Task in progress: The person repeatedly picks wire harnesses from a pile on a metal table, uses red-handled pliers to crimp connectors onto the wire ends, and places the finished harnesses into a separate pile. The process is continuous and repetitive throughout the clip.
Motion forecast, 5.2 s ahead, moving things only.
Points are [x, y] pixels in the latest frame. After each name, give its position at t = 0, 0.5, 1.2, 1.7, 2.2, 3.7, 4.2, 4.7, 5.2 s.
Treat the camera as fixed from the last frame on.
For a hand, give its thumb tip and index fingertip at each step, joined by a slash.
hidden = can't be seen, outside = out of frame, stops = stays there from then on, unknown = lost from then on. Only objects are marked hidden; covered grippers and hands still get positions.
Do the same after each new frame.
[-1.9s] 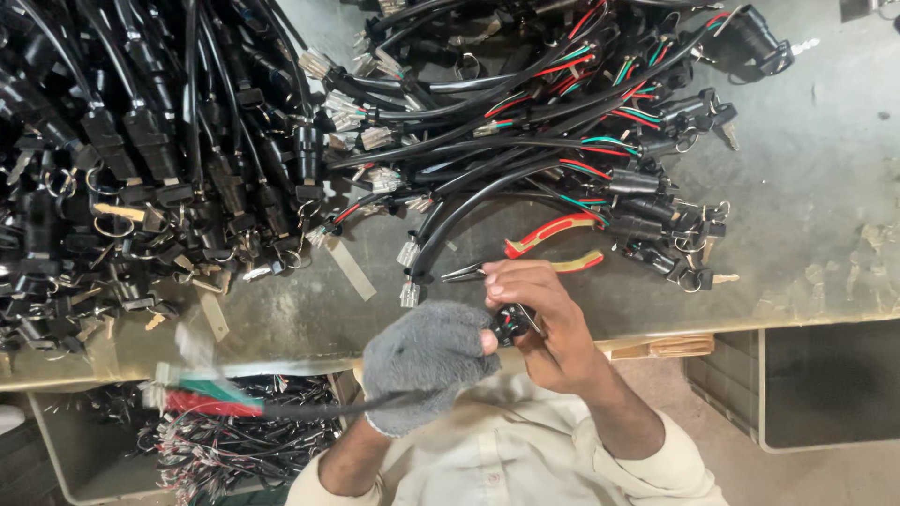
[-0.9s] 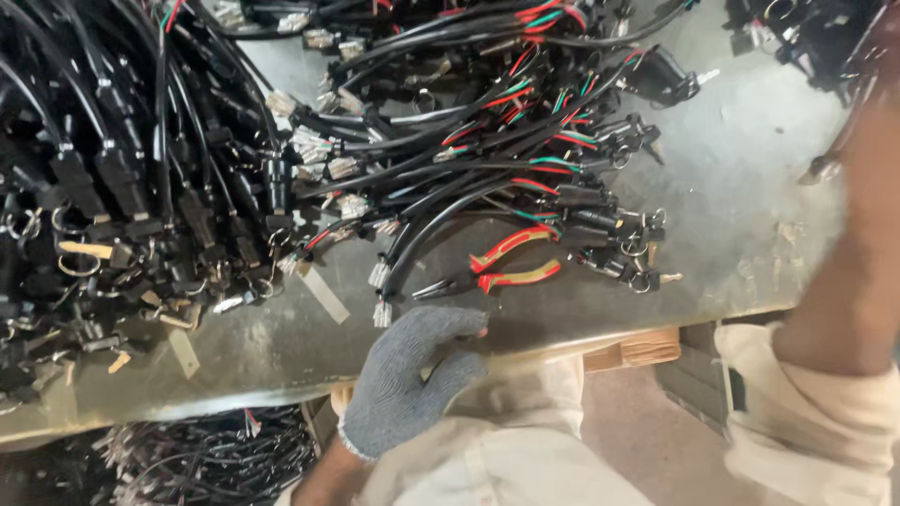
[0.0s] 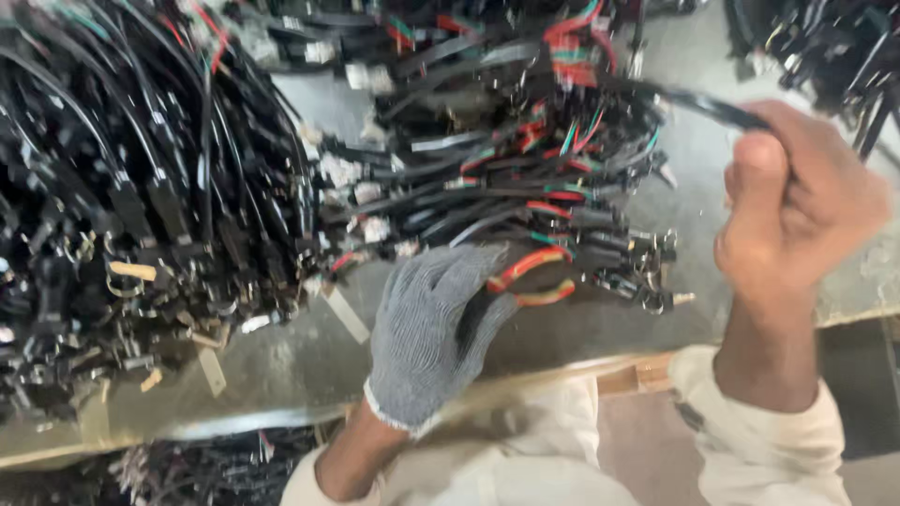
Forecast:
black ignition switch wire harness: [682, 98] [605, 155] [679, 250] [617, 312] [440, 403] [371, 278] [357, 340] [403, 257] [412, 275]
left hand: [515, 300]/[499, 247] [497, 94]/outside [558, 145]/[555, 73] [547, 435]/[558, 356] [501, 340]/[522, 329] [481, 334]/[482, 311] [497, 355]/[477, 323] [495, 348]/[455, 286] [504, 373]/[509, 329]
right hand: [788, 116]/[761, 115] [668, 199]/[662, 181] [806, 290]/[797, 273] [707, 267]/[711, 268] [495, 456]/[491, 408] [501, 346]/[494, 308] [530, 343]/[503, 304] [514, 342]/[504, 313] [509, 370]/[517, 367]

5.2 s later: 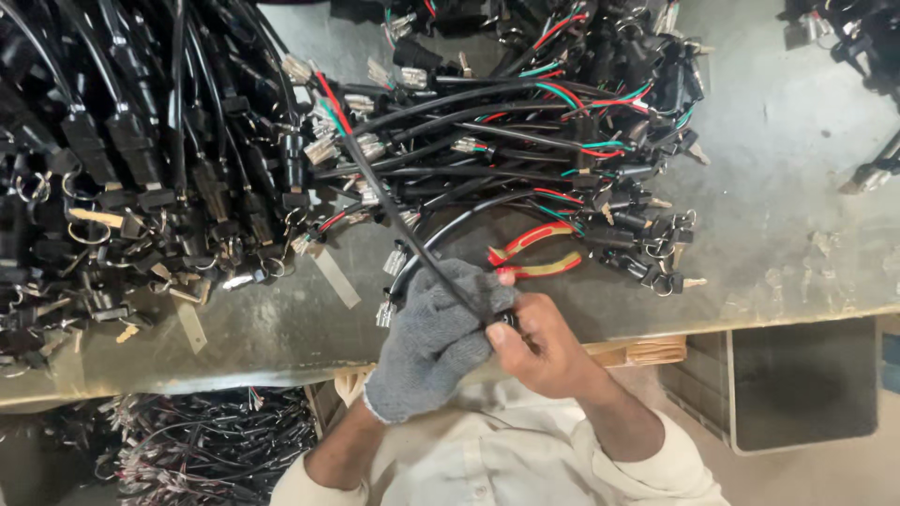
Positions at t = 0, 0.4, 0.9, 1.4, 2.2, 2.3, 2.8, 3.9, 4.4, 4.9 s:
black ignition switch wire harness: [408, 239] [402, 250] [437, 193] [519, 217] [531, 214] [517, 206] [516, 204] hidden hidden hidden
red and yellow handled pliers: [523, 256] [523, 256] [508, 266] [521, 309] [513, 308] [512, 310] [516, 317] [502, 266] [503, 267] hidden
large pile of black harnesses with keys: [141, 171] [141, 171] [141, 171] [141, 171] [141, 171] [141, 171] [141, 171] [141, 171] [141, 171] [9, 124]
left hand: [498, 351]/[507, 306] [498, 349]/[503, 327] [427, 302]/[446, 277] [443, 321]/[465, 274] [484, 350]/[454, 271] [486, 345]/[454, 276] [452, 338]/[458, 287] [197, 270]/[149, 233] [331, 105]/[299, 84] [166, 160]/[41, 62]
right hand: [501, 342]/[510, 340] [501, 346]/[497, 309] [487, 307]/[512, 238] [502, 306]/[519, 294] [500, 318]/[509, 284] [503, 323]/[511, 291] [506, 317]/[520, 300] [459, 294]/[505, 233] [470, 283]/[514, 231] [196, 48]/[276, 15]

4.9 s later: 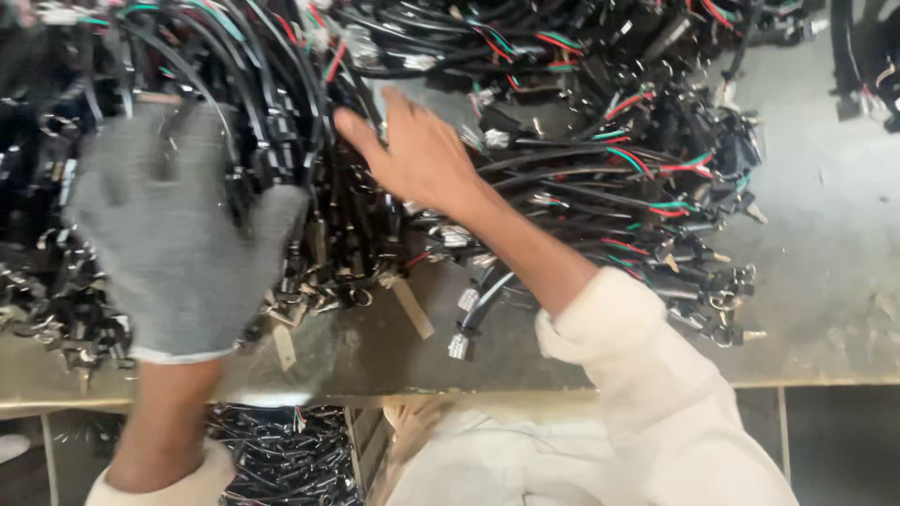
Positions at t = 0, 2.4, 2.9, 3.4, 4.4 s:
large pile of black harnesses with keys: [197, 176] [6, 226] [3, 234] [25, 184] [25, 184]
left hand: [300, 205]/[227, 130] outside [271, 216]/[215, 158] [368, 122]/[317, 35] [387, 90]/outside
right hand: [331, 117]/[385, 87] outside unknown

